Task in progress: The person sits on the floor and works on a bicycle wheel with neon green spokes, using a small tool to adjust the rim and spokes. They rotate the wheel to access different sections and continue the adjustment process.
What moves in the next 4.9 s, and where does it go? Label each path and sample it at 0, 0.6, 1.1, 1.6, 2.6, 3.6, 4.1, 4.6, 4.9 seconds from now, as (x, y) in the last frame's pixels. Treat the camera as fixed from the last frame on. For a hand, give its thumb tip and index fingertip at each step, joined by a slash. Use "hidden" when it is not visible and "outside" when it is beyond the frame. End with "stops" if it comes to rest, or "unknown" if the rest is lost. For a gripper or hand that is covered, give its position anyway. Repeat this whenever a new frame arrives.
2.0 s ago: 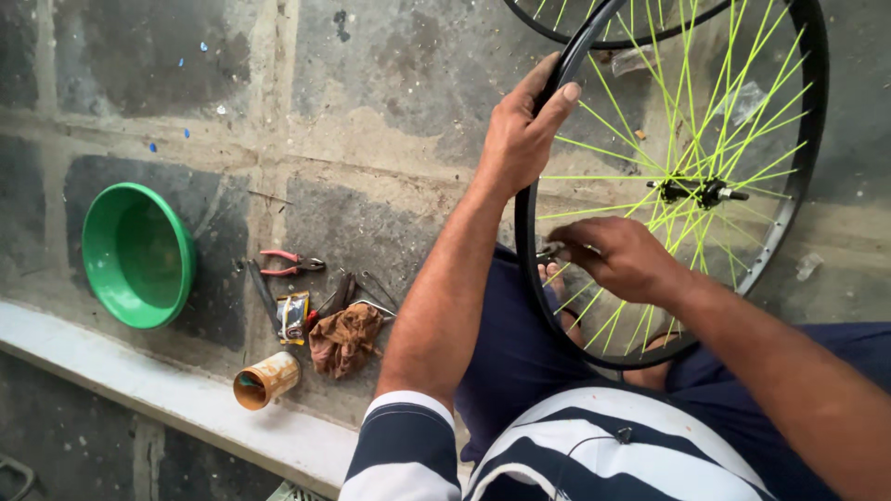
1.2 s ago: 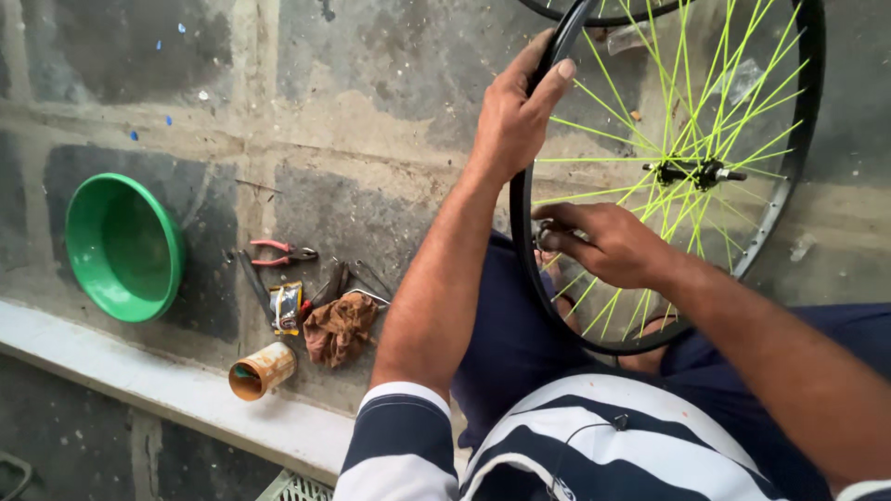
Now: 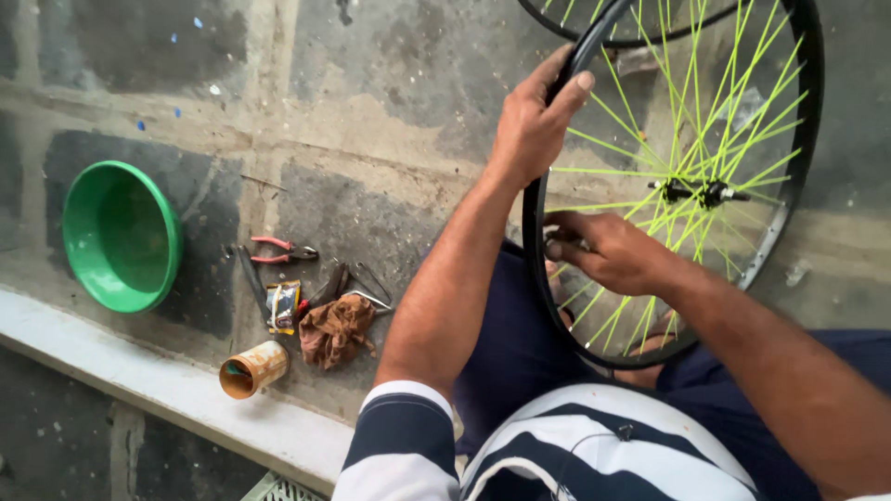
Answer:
black bicycle wheel with neon green spokes: (682, 181) (684, 185) (697, 198) (691, 173) (682, 177) (690, 177) (674, 179) (671, 191) (682, 192)
small round metal spoke wrench: (551, 244) (555, 250) (565, 257) (575, 173) (551, 229) (551, 233) (549, 240) (546, 248) (553, 244)
left hand: (587, 82)/(572, 51) (589, 84)/(573, 54) (592, 102)/(571, 79) (587, 112)/(583, 82) (581, 70)/(579, 55) (580, 77)/(578, 65) (546, 160)/(511, 122) (579, 80)/(560, 59) (575, 77)/(562, 61)
right hand: (559, 253)/(551, 232) (563, 252)/(554, 231) (561, 260)/(566, 247) (587, 168)/(577, 162) (557, 253)/(555, 227) (557, 246)/(537, 219) (545, 216)/(536, 217) (559, 260)/(559, 240) (558, 250)/(547, 234)

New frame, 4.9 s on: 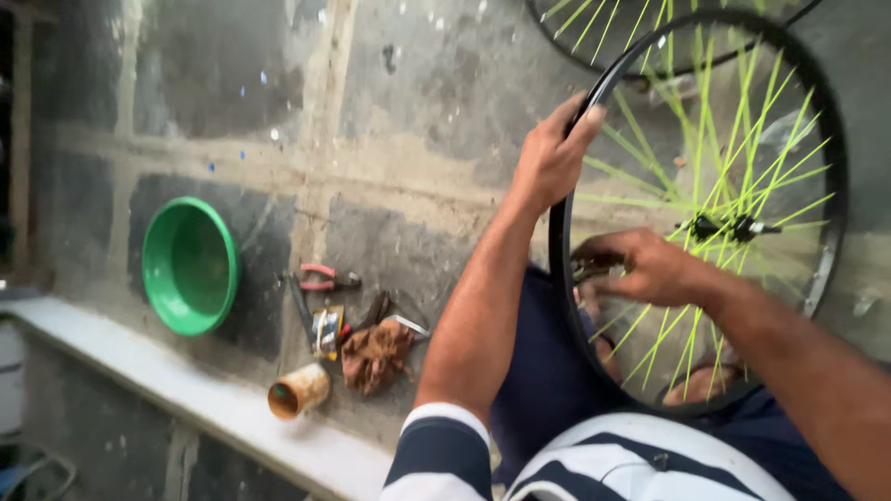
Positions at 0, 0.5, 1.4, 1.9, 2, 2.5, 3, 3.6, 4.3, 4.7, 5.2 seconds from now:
black bicycle wheel with neon green spokes: (710, 218) (701, 224) (707, 214) (708, 222) (707, 216) (708, 214) (709, 216) (690, 203) (711, 220) (718, 220) (723, 210)
small round metal spoke wrench: (581, 270) (580, 268) (582, 269) (584, 274) (579, 273) (581, 276) (577, 271) (628, 222) (568, 268) (575, 270) (578, 263)
left hand: (597, 112)/(585, 97) (596, 108)/(585, 92) (602, 111)/(597, 95) (601, 111)/(600, 102) (603, 113)/(601, 106) (602, 108)/(596, 96) (599, 107)/(593, 98) (591, 129)/(569, 95) (597, 107)/(598, 91) (604, 113)/(601, 94) (614, 109)/(606, 90)
right hand: (586, 276)/(574, 261) (589, 281)/(575, 255) (592, 288)/(583, 264) (597, 284)/(582, 260) (582, 294)/(565, 270) (584, 285)/(585, 264) (576, 285)/(579, 258) (628, 247)/(630, 225) (571, 279)/(574, 262) (589, 280)/(570, 254) (581, 294)/(578, 278)

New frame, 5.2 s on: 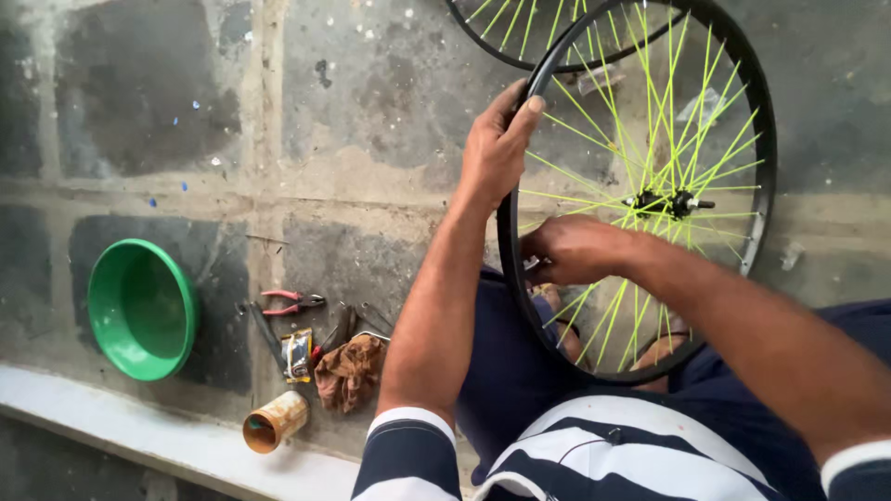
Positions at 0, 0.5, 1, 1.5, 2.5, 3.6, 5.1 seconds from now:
black bicycle wheel with neon green spokes: (651, 196) (655, 198) (640, 188) (647, 193) (648, 206) (621, 203) (670, 227)
small round metal spoke wrench: (530, 262) (534, 269) (534, 228) (530, 269) (532, 281) (542, 269) (803, 192)
left hand: (539, 112)/(532, 94) (544, 110)/(537, 91) (523, 187)/(490, 149) (533, 123)/(510, 99) (533, 119)/(520, 98) (539, 108)/(544, 95) (659, 66)/(675, 76)
right hand: (536, 291)/(532, 276) (537, 284)/(518, 275) (545, 231)/(536, 227) (536, 273)/(526, 259) (531, 282)/(519, 257) (534, 277)/(534, 258) (813, 196)/(822, 187)

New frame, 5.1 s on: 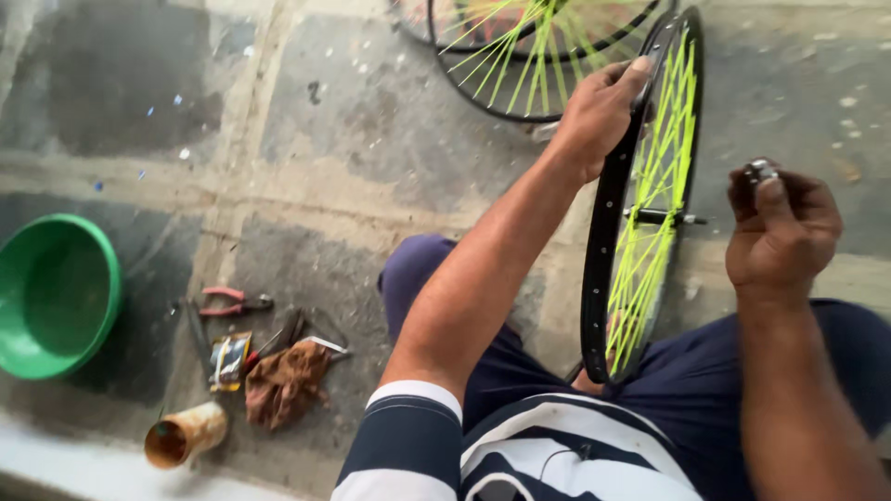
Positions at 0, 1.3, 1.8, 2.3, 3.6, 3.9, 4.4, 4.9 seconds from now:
black bicycle wheel with neon green spokes: (649, 206) (682, 60) (689, 116) (652, 132) (580, 208) (603, 209) (613, 197) (620, 195)
small round metal spoke wrench: (760, 173) (762, 149) (756, 145) (751, 141) hidden hidden (587, 241) (543, 230)
left hand: (649, 59)/(660, 73) (674, 57)/outside outside (607, 113)/(620, 28) (540, 179)/(525, 132) (517, 147)/(514, 144) (482, 105)/(495, 139) (499, 94)/(510, 123)
right hand: (768, 176)/(775, 168) (754, 144)/(768, 139) outside (755, 137)/(754, 128) (579, 240)/(591, 186) (588, 247)/(596, 189) (587, 254)/(579, 235) (546, 240)/(545, 234)

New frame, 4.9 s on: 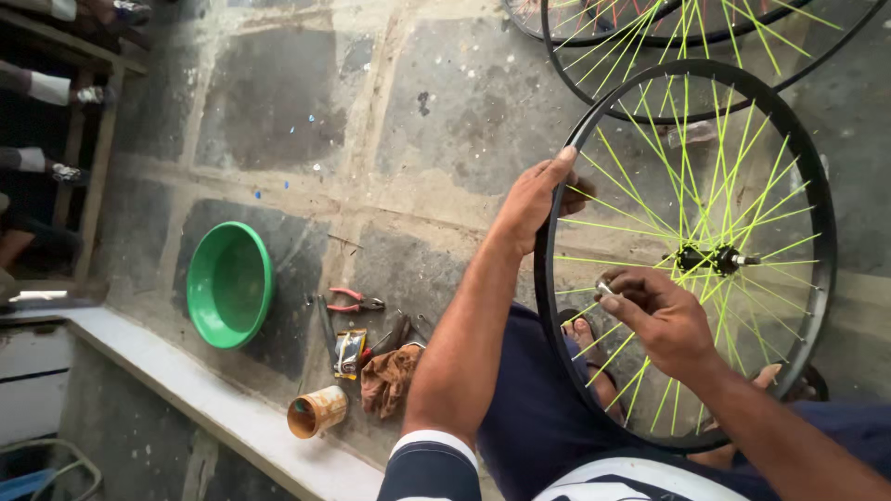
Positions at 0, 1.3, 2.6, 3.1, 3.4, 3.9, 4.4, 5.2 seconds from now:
black bicycle wheel with neon green spokes: (696, 257) (688, 263) (690, 264) (694, 278) (695, 271) (700, 274) (709, 256) (698, 262)
small round metal spoke wrench: (606, 289) (590, 285) (578, 296) (585, 302) (574, 300) (582, 345) (580, 303) (578, 316)
left hand: (567, 151)/(578, 174) (584, 180)/(584, 166) (573, 140)/(600, 166) (568, 140)/(600, 167) (561, 144)/(591, 173) (588, 163)/(589, 171) (579, 154)/(586, 186) (597, 156)/(582, 196)
right hand: (608, 301)/(608, 292) (586, 307)/(593, 286) (579, 319)/(572, 287) (585, 312)/(588, 285) (578, 309)/(560, 291) (586, 355)/(573, 340) (587, 323)/(587, 304) (590, 327)/(573, 301)

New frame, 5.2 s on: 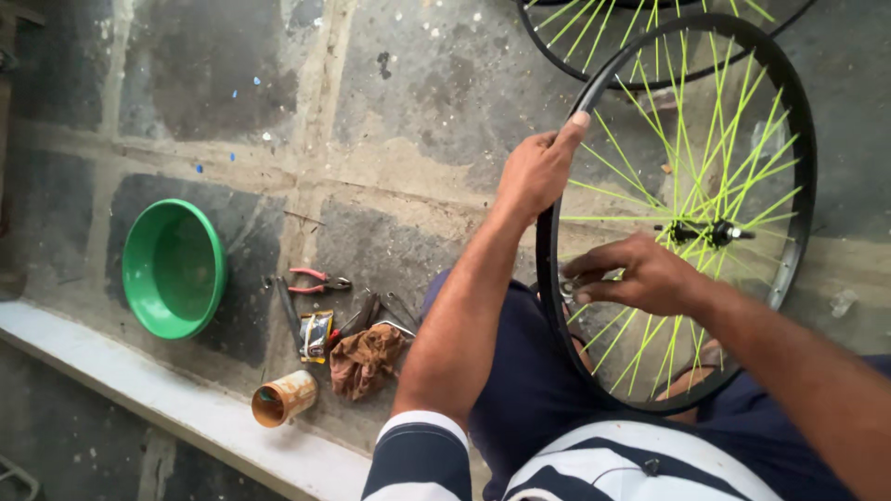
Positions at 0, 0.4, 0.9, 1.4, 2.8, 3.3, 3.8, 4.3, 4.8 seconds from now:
small round metal spoke wrench: (568, 287) (567, 299) (568, 295) (582, 335) hidden (565, 283) (563, 295) (574, 292) (586, 289)
left hand: (584, 118)/(567, 161) (585, 117)/(563, 164) (586, 117)/(564, 168) (591, 135)/(577, 137) (586, 127)/(568, 154) (582, 131)/(566, 163) (584, 128)/(565, 161) (585, 123)/(567, 143) (575, 147)/(544, 177)
right hand: (581, 298)/(563, 272) (575, 301)/(571, 285) (569, 318)/(549, 295) (587, 346)/(575, 325) (553, 294)/(560, 283) (562, 301)/(561, 277) (567, 289)/(566, 276) (566, 306)/(568, 293) (597, 308)/(592, 291)

